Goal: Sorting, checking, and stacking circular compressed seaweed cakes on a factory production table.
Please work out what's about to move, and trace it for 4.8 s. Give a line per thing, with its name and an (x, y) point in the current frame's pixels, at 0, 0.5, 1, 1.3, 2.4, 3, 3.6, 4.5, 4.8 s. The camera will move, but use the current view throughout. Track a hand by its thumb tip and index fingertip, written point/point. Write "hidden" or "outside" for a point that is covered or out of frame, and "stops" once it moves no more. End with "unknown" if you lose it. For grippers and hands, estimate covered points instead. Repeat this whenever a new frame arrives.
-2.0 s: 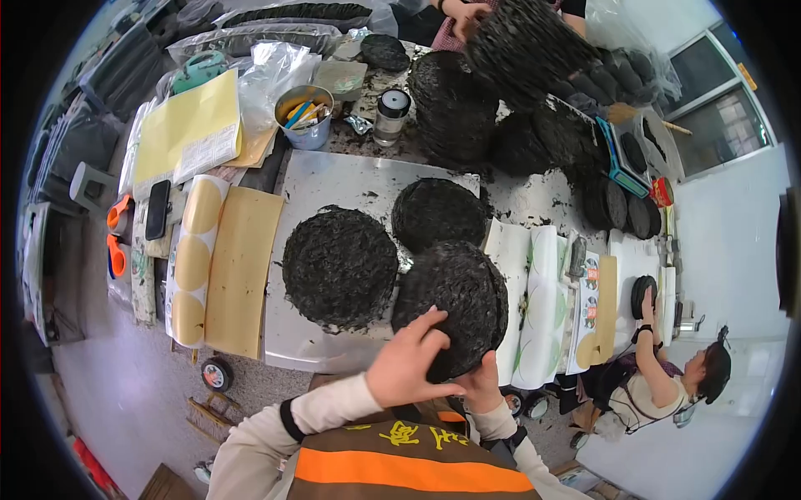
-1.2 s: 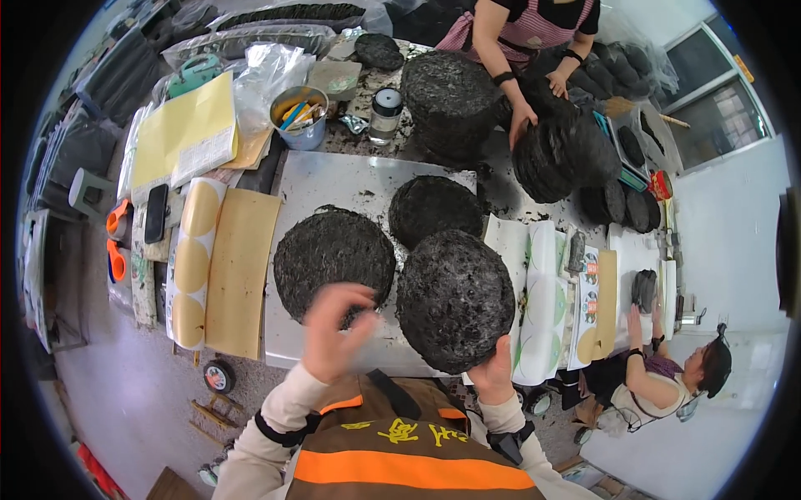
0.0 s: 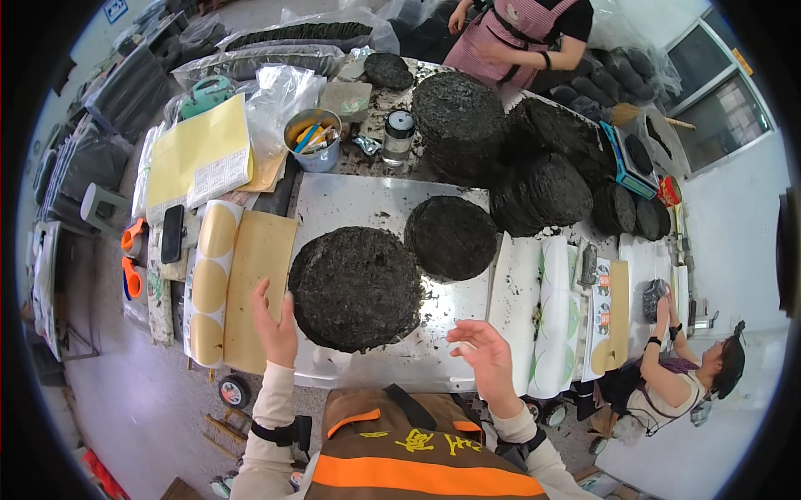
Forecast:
stack of round seaweed cakes: (355, 290) (381, 295) (388, 321) (386, 320) (365, 296) (342, 297) (363, 297) (352, 302) (351, 300)
left hand: (291, 295)/(267, 279) (301, 277)/(325, 287) (354, 324)/(343, 303) (360, 341)/(337, 308) (361, 321)/(318, 277) (373, 339)/(341, 278) (336, 330)/(321, 285) (318, 336)/(297, 293) (329, 335)/(308, 293)
right hand: (468, 346)/(465, 322) (429, 312)/(444, 284) (430, 334)/(443, 315) (427, 338)/(441, 319) (378, 321)/(430, 284) (395, 310)/(404, 281) (373, 319)/(376, 308) (352, 310)/(350, 311) (386, 313)/(384, 318)

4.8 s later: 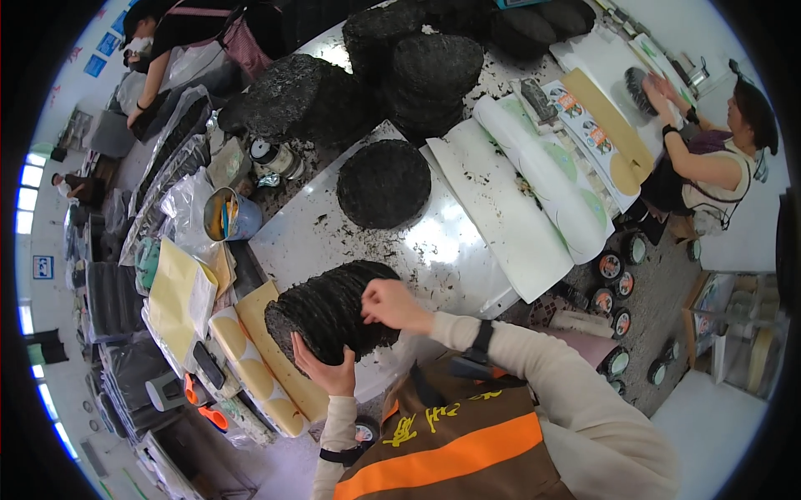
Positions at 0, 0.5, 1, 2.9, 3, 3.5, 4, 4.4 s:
stack of round seaweed cakes: (333, 312) (340, 316) (393, 300) (380, 41) stops
stack of round seaweed cakes: (433, 81) (433, 81) (433, 81) (416, 94) (421, 94) (440, 149) (396, 281) (408, 278)
left hand: (347, 349)/(301, 332) (371, 342)/(328, 316) (378, 333)/(359, 320) (403, 85)/(384, 102) (405, 85)/(386, 103) (396, 187)/(380, 174) (359, 319)/(343, 315) (459, 312)/(413, 273)
right hand: (374, 298)/(378, 303) (398, 284)/(405, 290) (407, 306)/(422, 252) (464, 79)/(454, 92) (466, 85)/(457, 98) (491, 114)/(474, 113) (427, 239)/(425, 237) (453, 236)/(447, 243)

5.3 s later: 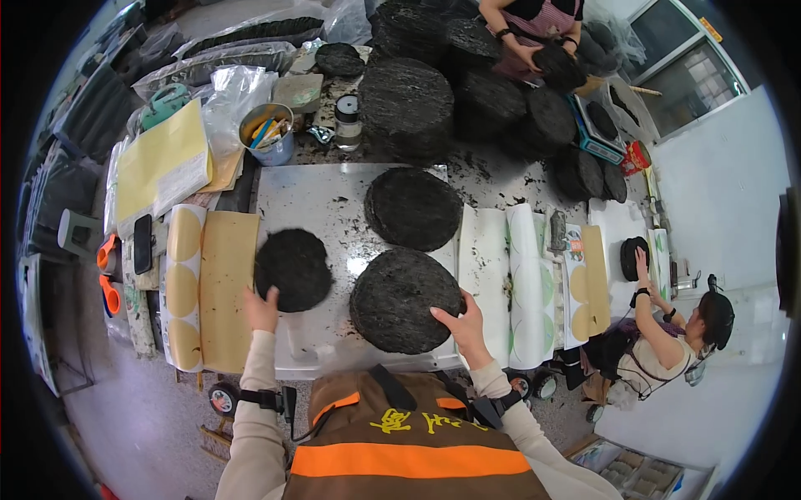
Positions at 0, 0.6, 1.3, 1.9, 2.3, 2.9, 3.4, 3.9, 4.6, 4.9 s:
stack of round seaweed cakes: (404, 301) (408, 294) (401, 289) (416, 297) (421, 301) (466, 325) (432, 290) (408, 284) stops
round black seaweed cake: hidden hidden hidden hidden hidden hidden (406, 257) (302, 264) hidden hidden
left hand: (276, 288)/(251, 281) (386, 321)/(398, 300) (410, 344)/(396, 302) (306, 260)/(305, 259) (298, 245)/(295, 246) (482, 263)/(479, 261) (392, 300)/(387, 286) (429, 323)/(407, 297) (426, 334)/(408, 304) (293, 273)/(276, 263)
right hand: (437, 311)/(458, 290) (469, 289)/(467, 283) (447, 294)/(430, 278) (474, 297)/(455, 288) (479, 305)/(457, 296) (519, 347)/(498, 329) (469, 298)/(458, 280) (446, 310)/(446, 279) (449, 307)/(441, 278) (451, 295)/(443, 273)

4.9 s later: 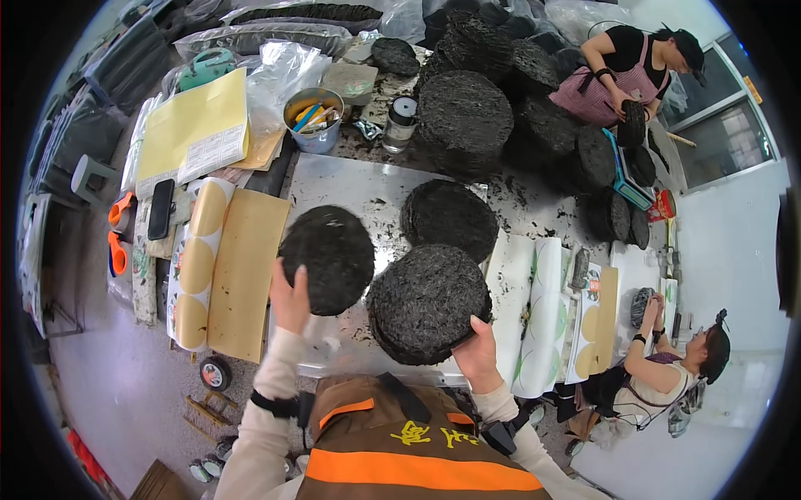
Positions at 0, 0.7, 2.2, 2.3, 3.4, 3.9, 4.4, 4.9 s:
stack of round seaweed cakes: (428, 304) (431, 305) (405, 301) (404, 301) (414, 315) (432, 317) (425, 307) (435, 306)
left hand: (310, 273)/(293, 260) (293, 259)/(287, 258) (380, 347)/(400, 334) (380, 346)/(401, 335) (376, 347)/(399, 339) (400, 350)/(407, 320) (438, 356)/(425, 300) (397, 323)/(398, 290)
right hand: (475, 320)/(467, 295) (479, 323)/(464, 300) (458, 332)/(459, 306) (459, 332)/(460, 306) (476, 280)/(476, 275) (485, 326)/(481, 325) (459, 319)/(461, 298) (454, 326)/(459, 296)

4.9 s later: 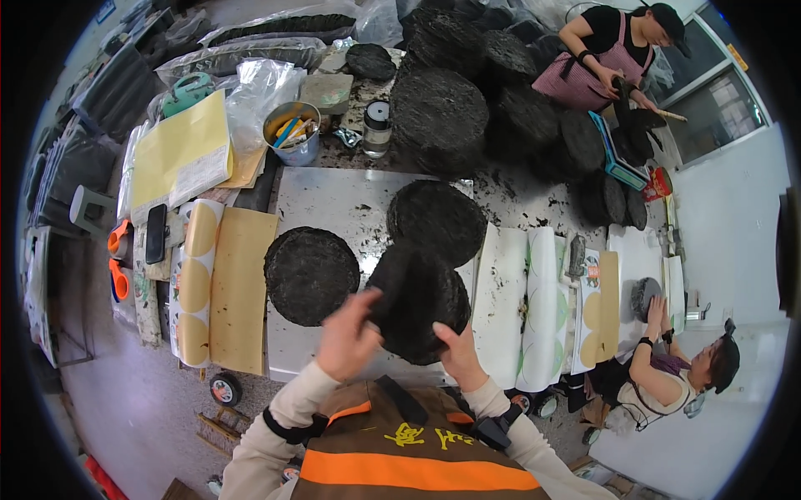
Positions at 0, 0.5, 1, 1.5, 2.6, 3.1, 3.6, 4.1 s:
stack of round seaweed cakes: (421, 307) (405, 303) (403, 306) (416, 309) (530, 318) (548, 339) (418, 298) (430, 307)
round black seaweed cake: (403, 290) (307, 276) hidden hidden hidden hidden hidden hidden
round black seaweed cake: hidden hidden hidden hidden hidden hidden (408, 286) (349, 275)
left hand: (380, 329)/(378, 295) (424, 358)/(402, 329) (421, 359)/(404, 330) (268, 298)/(263, 299) (343, 277)/(343, 277) (484, 303)/(485, 298) (431, 338)/(419, 321) (324, 290)/(320, 290)
right hand: (439, 326)/(444, 295) (433, 338)/(438, 303) (437, 341)/(441, 304) (472, 330)/(452, 315) (563, 362)/(558, 337) (568, 384)/(568, 358) (442, 327)/(446, 299) (457, 331)/(460, 304)

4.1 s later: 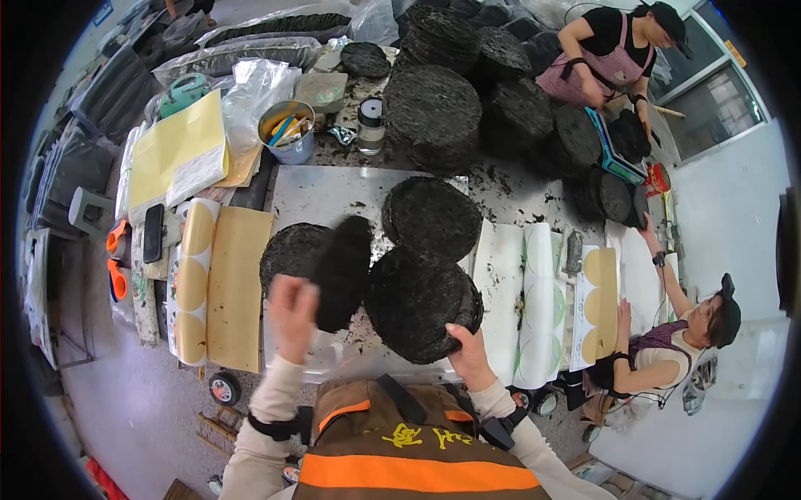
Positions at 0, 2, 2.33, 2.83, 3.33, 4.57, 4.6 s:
stack of round seaweed cakes: (423, 304) (366, 287) (368, 286) (369, 288) (372, 290) (406, 303) (413, 303)
left hand: (317, 287)/(314, 288) (270, 284)/(268, 276) (273, 279)/(273, 274) (270, 280)/(272, 273) (252, 290)/(251, 282) (305, 344)/(305, 342) (314, 342)/(315, 339)
right hand: (450, 328)/(454, 301) (401, 310)/(394, 282) (405, 308)/(401, 281) (405, 312)/(403, 283) (410, 313)/(406, 286) (453, 330)/(437, 302) (460, 332)/(443, 304)

